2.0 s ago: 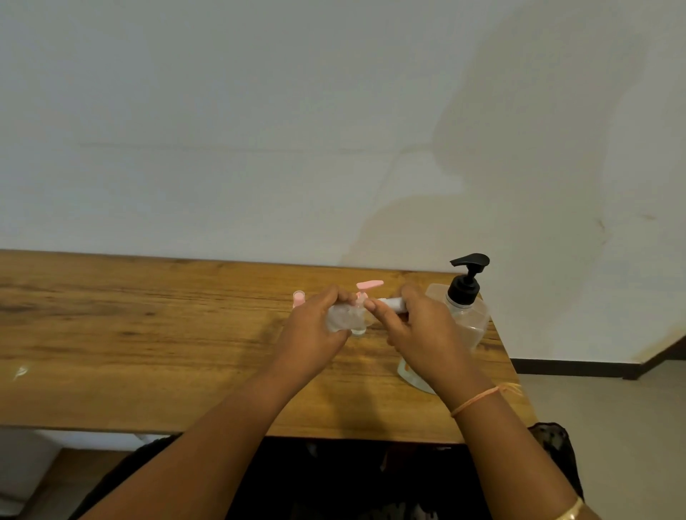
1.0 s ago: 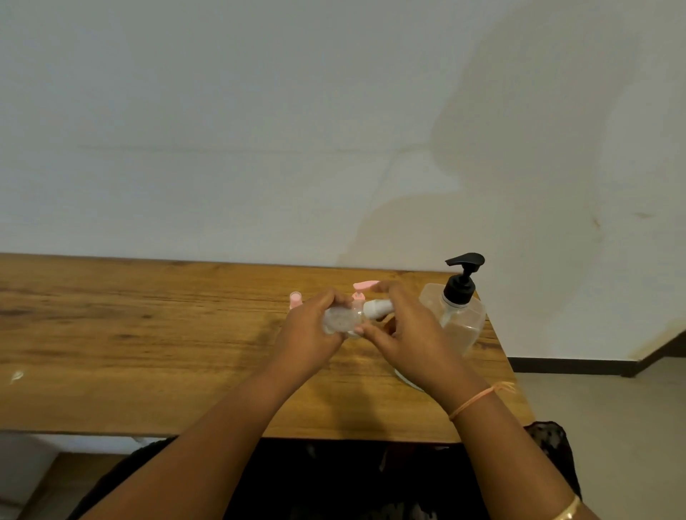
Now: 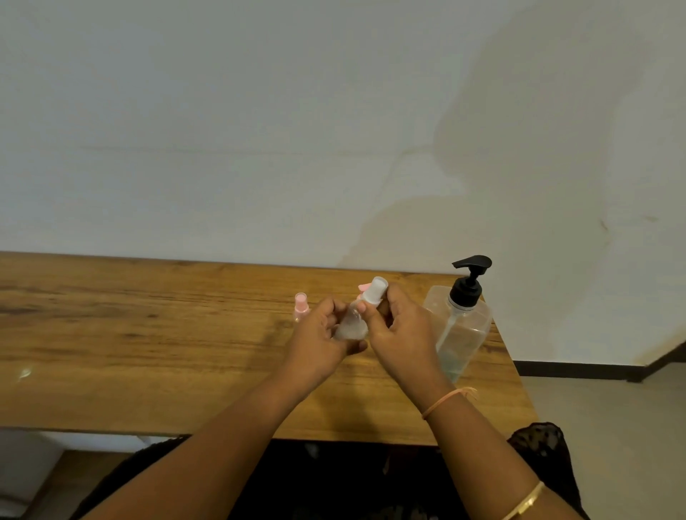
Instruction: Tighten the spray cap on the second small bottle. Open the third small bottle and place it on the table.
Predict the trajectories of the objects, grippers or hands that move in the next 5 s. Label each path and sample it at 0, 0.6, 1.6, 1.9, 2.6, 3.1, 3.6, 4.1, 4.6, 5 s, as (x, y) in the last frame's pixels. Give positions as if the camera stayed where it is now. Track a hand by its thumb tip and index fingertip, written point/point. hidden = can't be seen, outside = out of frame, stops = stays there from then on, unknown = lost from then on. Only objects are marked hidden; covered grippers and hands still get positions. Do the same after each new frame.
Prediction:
small clear spray bottle with white cap: (360, 312) (352, 309) (323, 308) stops
small clear bottle for pink sprayer: (300, 317) (300, 317) (300, 317) (300, 317) (298, 331) (322, 345) (335, 359) (333, 323) (332, 324) (319, 330)
pink spray cap with tube: (301, 303) (301, 303) (301, 303) (301, 303) (298, 305) (311, 311) (346, 307) (375, 305) (373, 302) (350, 328)
left hand: (368, 337)/(354, 317) (356, 344)/(336, 288) (282, 309)/(280, 287) (282, 308)/(280, 287) (305, 303)/(300, 299) (325, 315)/(316, 300) (351, 319)/(351, 305) (364, 336)/(351, 300) (354, 338)/(349, 316) (339, 345)/(338, 313)
right hand: (357, 300)/(365, 302) (347, 295)/(358, 288) (325, 298)/(323, 299) (329, 297)/(327, 292) (363, 314)/(356, 302) (320, 351)/(332, 314) (348, 342)/(342, 327) (346, 298)/(352, 311) (346, 301)/(353, 308) (340, 309)/(348, 327)

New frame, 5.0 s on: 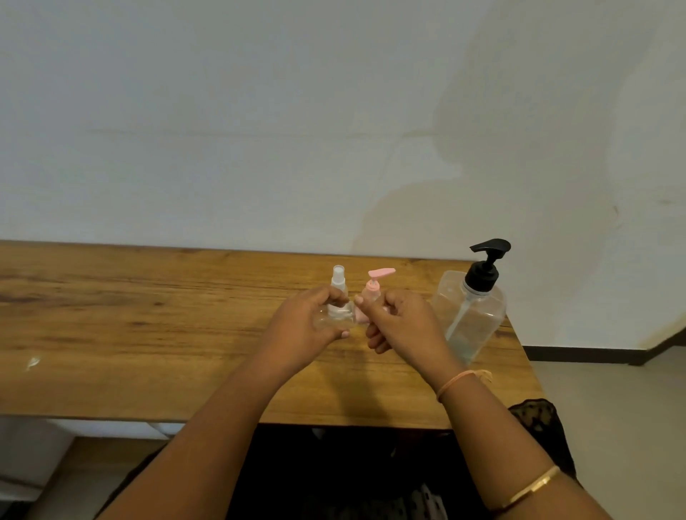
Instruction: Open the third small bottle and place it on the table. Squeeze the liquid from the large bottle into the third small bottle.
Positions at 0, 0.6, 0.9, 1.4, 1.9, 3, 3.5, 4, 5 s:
small clear bottle for pink sprayer: (333, 316) (332, 315) (332, 315) (295, 299) (297, 297) (365, 294) (417, 277) (430, 274) (431, 264)
pink spray cap with tube: (363, 314) (362, 314) (364, 313) (384, 313) (364, 351) (377, 356) stops
large clear bottle with black pump: (468, 311) (468, 311) (468, 311) (468, 311) (468, 311) (447, 329) (463, 322) (468, 321) (472, 319)
left hand: (351, 331)/(350, 299) (349, 329)/(346, 300) (348, 330)/(345, 298) (304, 305)/(291, 289) (305, 301)/(288, 282) (380, 293)/(363, 274) (455, 285)/(437, 257) (466, 292)/(460, 264) (454, 276)/(434, 242)
right hand: (353, 295)/(360, 313) (354, 303)/(358, 306) (357, 296)/(356, 307) (367, 309)/(378, 307) (369, 343)/(369, 341) (434, 276)/(429, 262) (494, 273)/(527, 229) (475, 293)/(497, 258) (496, 254)/(486, 225)

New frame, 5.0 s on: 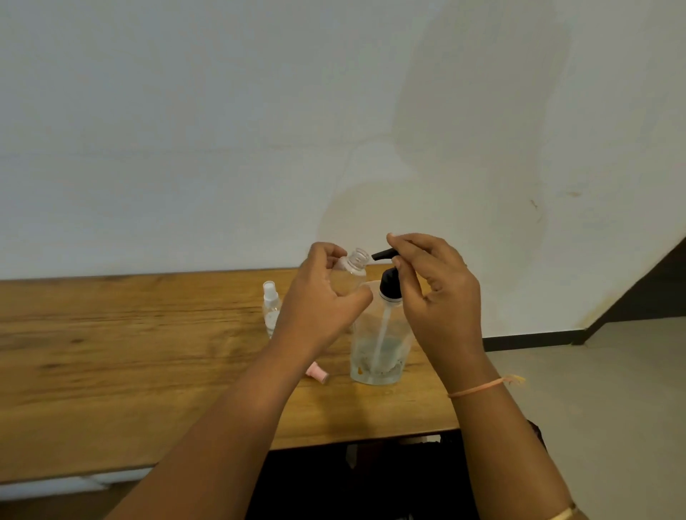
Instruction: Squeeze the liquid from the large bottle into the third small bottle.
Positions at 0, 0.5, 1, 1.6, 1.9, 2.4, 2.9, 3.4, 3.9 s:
left hand: (369, 284)/(349, 252) (369, 288)/(345, 251) (379, 283)/(369, 241) (377, 283)/(372, 234) (375, 285)/(372, 238) (379, 285)/(374, 230) (380, 290)/(366, 264) (380, 286)/(371, 263) (373, 292)/(367, 258)
right hand: (403, 259)/(392, 232) (403, 261)/(387, 241) (404, 262)/(389, 241) (401, 265)/(386, 245) (399, 267)/(386, 250) (400, 262)/(385, 245) (402, 269)/(385, 249) (399, 272)/(386, 253) (401, 264)/(386, 245)

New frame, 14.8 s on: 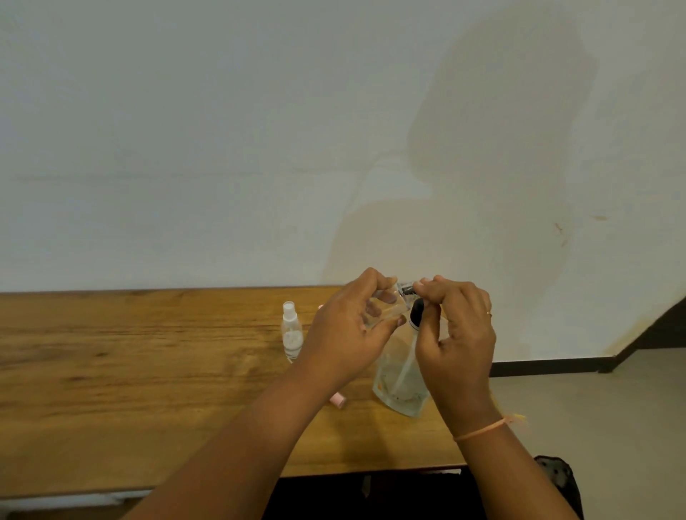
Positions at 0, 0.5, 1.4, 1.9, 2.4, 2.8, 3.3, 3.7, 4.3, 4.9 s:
left hand: (408, 316)/(397, 292) (409, 316)/(399, 287) (409, 319)/(396, 296) (411, 315)/(399, 297) (409, 317)/(399, 289) (405, 324)/(389, 306) (414, 314)/(402, 284) (411, 320)/(396, 296) (411, 319)/(396, 298) (412, 320)/(396, 303)

